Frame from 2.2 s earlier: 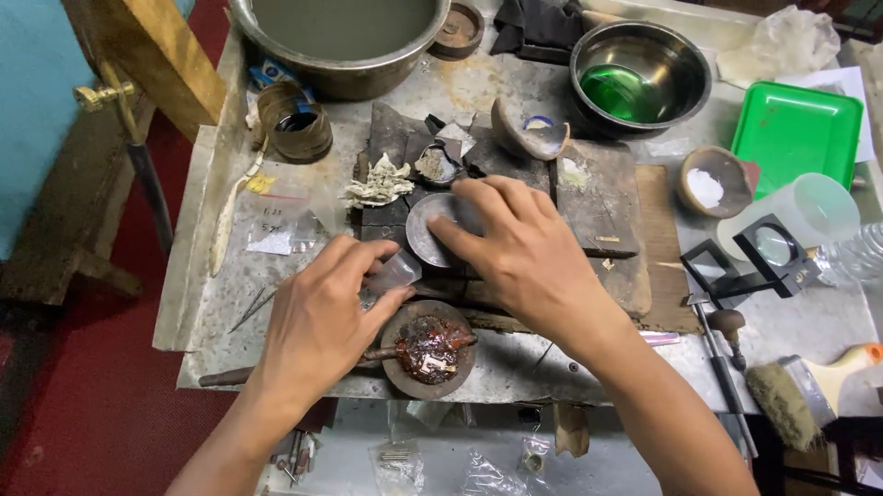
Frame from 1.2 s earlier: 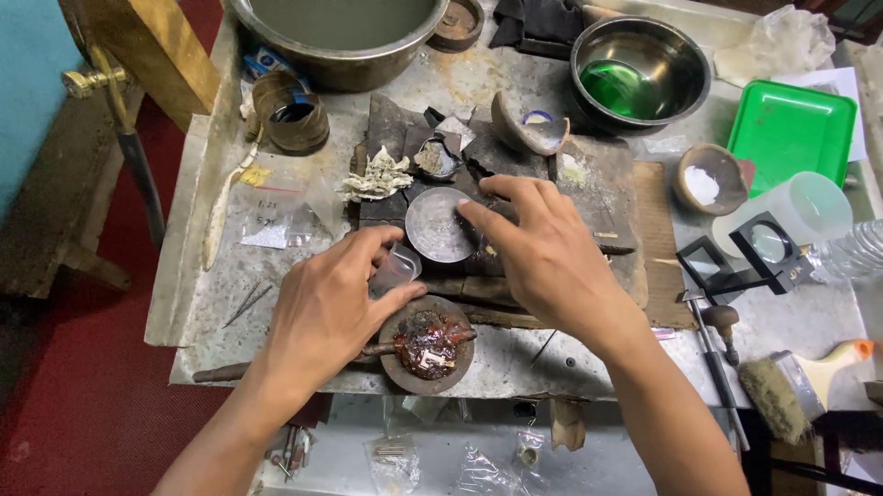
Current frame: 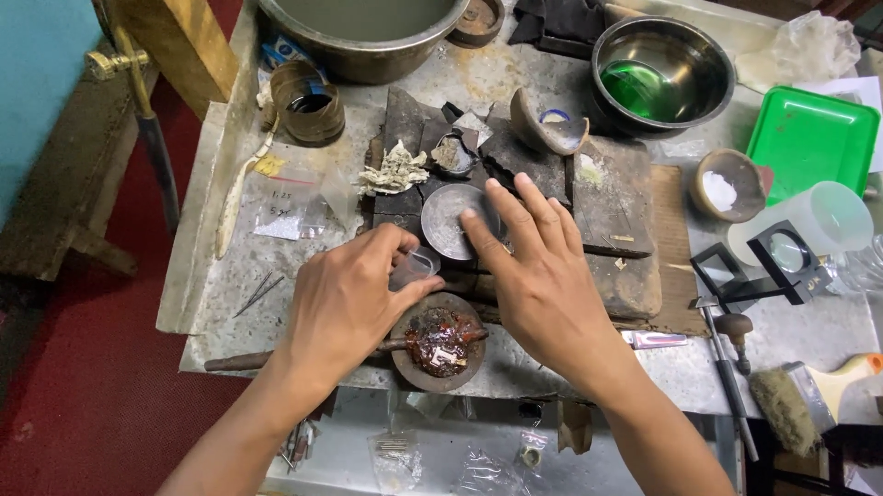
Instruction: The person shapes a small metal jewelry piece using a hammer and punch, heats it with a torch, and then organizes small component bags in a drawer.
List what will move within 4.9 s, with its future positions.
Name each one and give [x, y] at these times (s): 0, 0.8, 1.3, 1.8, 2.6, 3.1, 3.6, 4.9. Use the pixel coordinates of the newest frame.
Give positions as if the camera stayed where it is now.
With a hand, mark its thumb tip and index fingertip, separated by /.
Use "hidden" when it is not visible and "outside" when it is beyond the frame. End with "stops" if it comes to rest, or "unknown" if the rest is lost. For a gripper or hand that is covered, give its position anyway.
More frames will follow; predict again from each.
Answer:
small clear zip bag: [415, 266] [420, 268] [429, 316] [466, 470] [481, 495] [485, 494] hidden [486, 450]
left hand: [438, 288]/[404, 248] [438, 288]/[408, 248] [427, 328]/[413, 288] [438, 489]/[446, 452] [463, 487]/[462, 485] outside outside outside
right hand: [523, 268]/[467, 217] [479, 279]/[438, 230] [415, 346]/[420, 325] [490, 479]/[480, 456] [485, 494]/[493, 485] unknown

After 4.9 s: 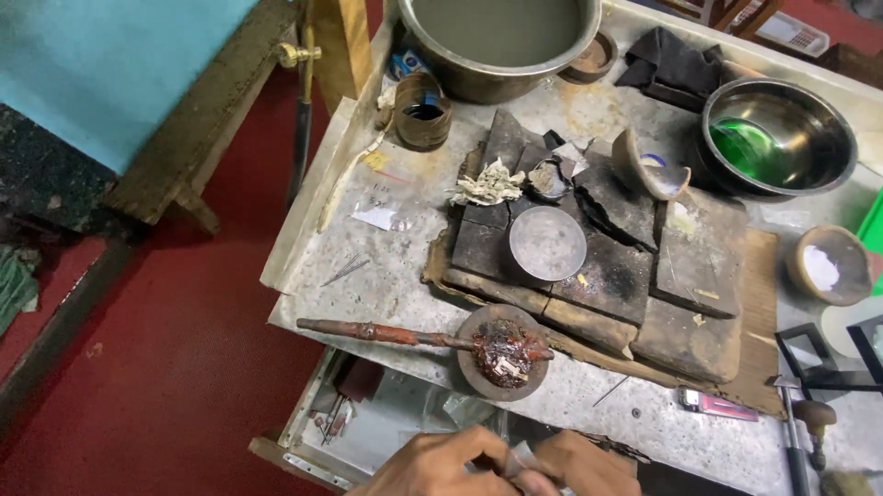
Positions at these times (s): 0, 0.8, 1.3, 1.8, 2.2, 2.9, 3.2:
small clear zip bag: [521, 463] [516, 474] [449, 337] [386, 210] [381, 203] stops
wooden stick with red shellac lump: [428, 339] [428, 339] [428, 339] [428, 339] [428, 339] [443, 353] [456, 405]
red disposable lighter: [719, 405] [719, 405] [719, 405] [719, 405] [719, 405] [709, 414] [696, 403]
small gold jewelry piece: [509, 368] [509, 368] [509, 368] [509, 368] [509, 368] [500, 347] [525, 360]
left hand: outside [504, 463]/[511, 437] [517, 485]/outside [381, 193]/[384, 184] [357, 229]/[344, 227] [365, 367]/[357, 340] [395, 434]/[374, 404]
right hand: [522, 463]/[518, 469] [523, 464]/[521, 448] [522, 473]/outside outside outside [735, 449]/[737, 424] [699, 432]/[712, 405]

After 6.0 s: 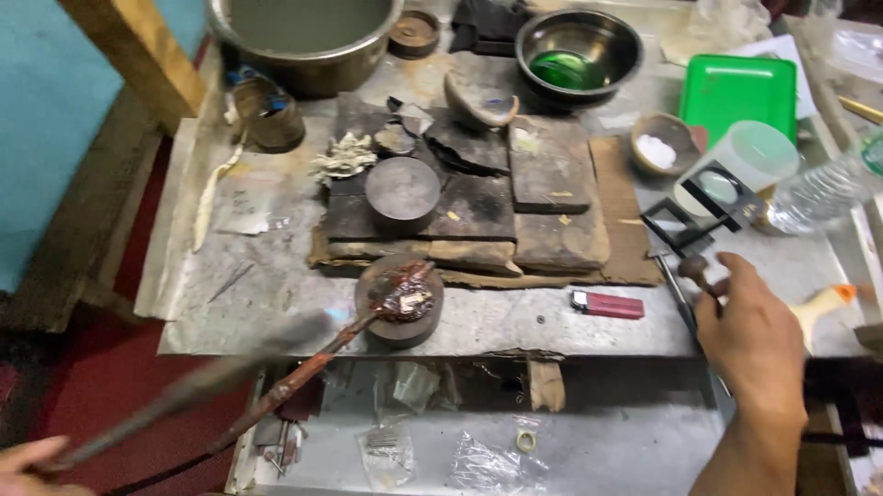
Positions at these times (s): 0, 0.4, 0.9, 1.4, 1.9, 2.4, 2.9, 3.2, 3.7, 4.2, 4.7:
gas torch with brass valve: [193, 390] [250, 406] [227, 405] [239, 402] [285, 381] [285, 392] [285, 391] [285, 389] [289, 384] stops
punch tool with round wooden handle: [700, 276] [634, 347] [479, 348] [455, 335] [454, 332] stops
left hand: [59, 471]/[89, 450] outside/[126, 426] [59, 456]/[92, 436] [70, 457]/[106, 424] [115, 418]/[153, 396] [122, 426]/[147, 401] [130, 430]/[153, 401] [128, 424]/[148, 405] [138, 415]/[163, 403] [132, 409]/[158, 401] [118, 412]/[153, 400]
right hand: [707, 298]/[722, 257] [611, 336]/[639, 333] [461, 347]/[479, 337] [441, 335]/[460, 331] [442, 336]/[461, 336] stops

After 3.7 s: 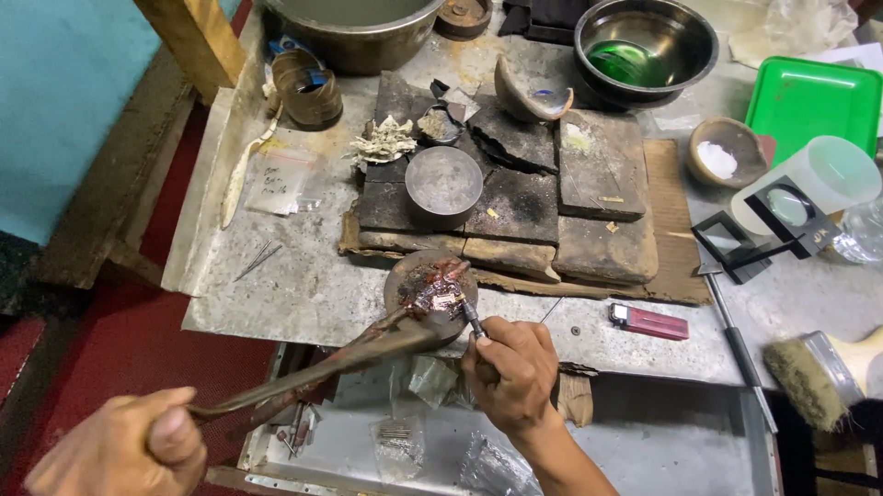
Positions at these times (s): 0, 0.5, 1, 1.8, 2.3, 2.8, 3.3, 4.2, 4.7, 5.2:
gas torch with brass valve: [310, 376] [307, 374] [307, 373] [166, 325] [187, 331] [303, 368] [292, 352] [297, 374] [298, 369] [310, 364]
left hand: [159, 397]/[184, 384] [153, 393]/[180, 383] [140, 393]/[174, 380] outside/[64, 442] [4, 448]/[76, 433] [147, 399]/[179, 395] [130, 389]/[167, 389] [144, 408]/[166, 399] [129, 404]/[167, 385] [157, 390]/[182, 385]

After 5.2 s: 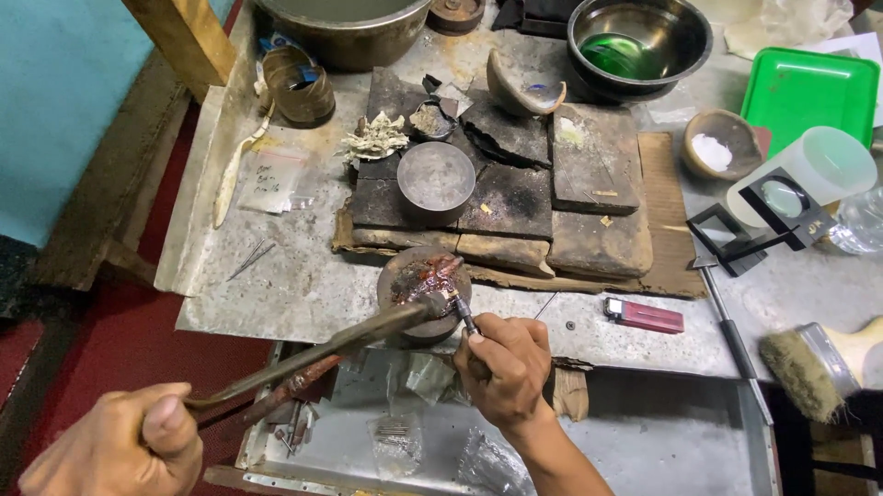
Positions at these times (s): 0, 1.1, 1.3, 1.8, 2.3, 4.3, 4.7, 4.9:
gas torch with brass valve: [304, 361] [285, 376] [304, 376] [305, 381] [299, 383] [103, 167] [108, 34] outside
punch tool with round wooden handle: [472, 328] [471, 330] [471, 330] [473, 330] [474, 333] [763, 359] [724, 334] [729, 329]
left hand: [148, 387]/[175, 383] [146, 409]/[165, 397] [144, 403]/[178, 401] [171, 441]/[174, 401] [130, 415]/[158, 404] [72, 402]/[50, 380] [84, 218]/[40, 130] [52, 84]/outside
right hand: [466, 336]/[480, 351] [463, 338]/[479, 350] [462, 340]/[479, 351] [464, 339]/[482, 352] [462, 341]/[482, 352] [737, 342]/[768, 336] [733, 351]/[729, 322] [714, 322]/[723, 317]

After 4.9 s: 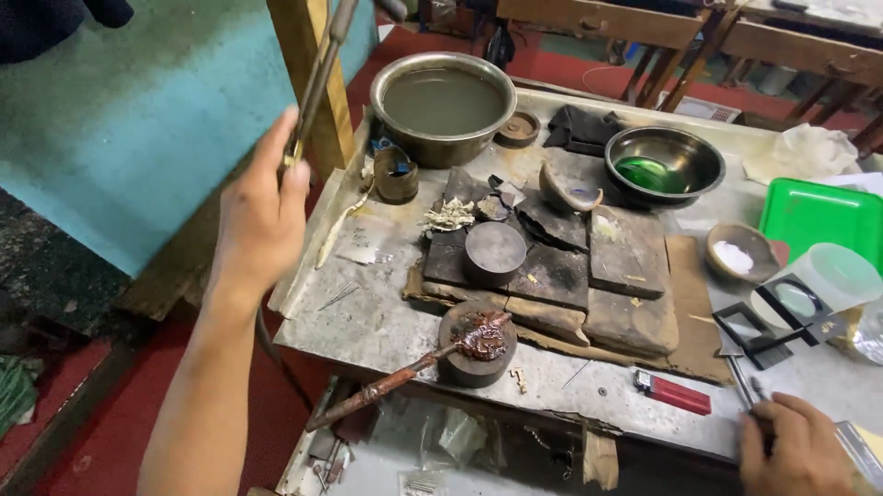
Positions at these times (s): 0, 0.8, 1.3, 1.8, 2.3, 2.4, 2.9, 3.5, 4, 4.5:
wooden stick with red shellac lump: [411, 371] [411, 371] [408, 356] [406, 348] stops
gas torch with brass valve: [313, 96] [299, 126] [299, 126] [299, 126] [299, 126] hidden hidden hidden hidden hidden
metal-lined workbench drawer: [531, 466] [531, 466] [531, 466] [531, 466] [531, 466] [536, 488] outside outside outside outside
yellowish small zip bag: [462, 437] [462, 437] [462, 437] [462, 437] [462, 437] [462, 437] [462, 437] [462, 437] [462, 437] outside
left hand: [296, 166]/[288, 109] [382, 416]/[380, 363] [364, 382]/[366, 346] [350, 277]/[356, 254] [315, 375]/[323, 379] [369, 489]/[377, 478] outside outside outside outside
right hand: [748, 412]/[756, 407] [557, 416]/[573, 410] [588, 425]/[599, 418] [555, 422]/[567, 412] outside outside outside outside outside outside

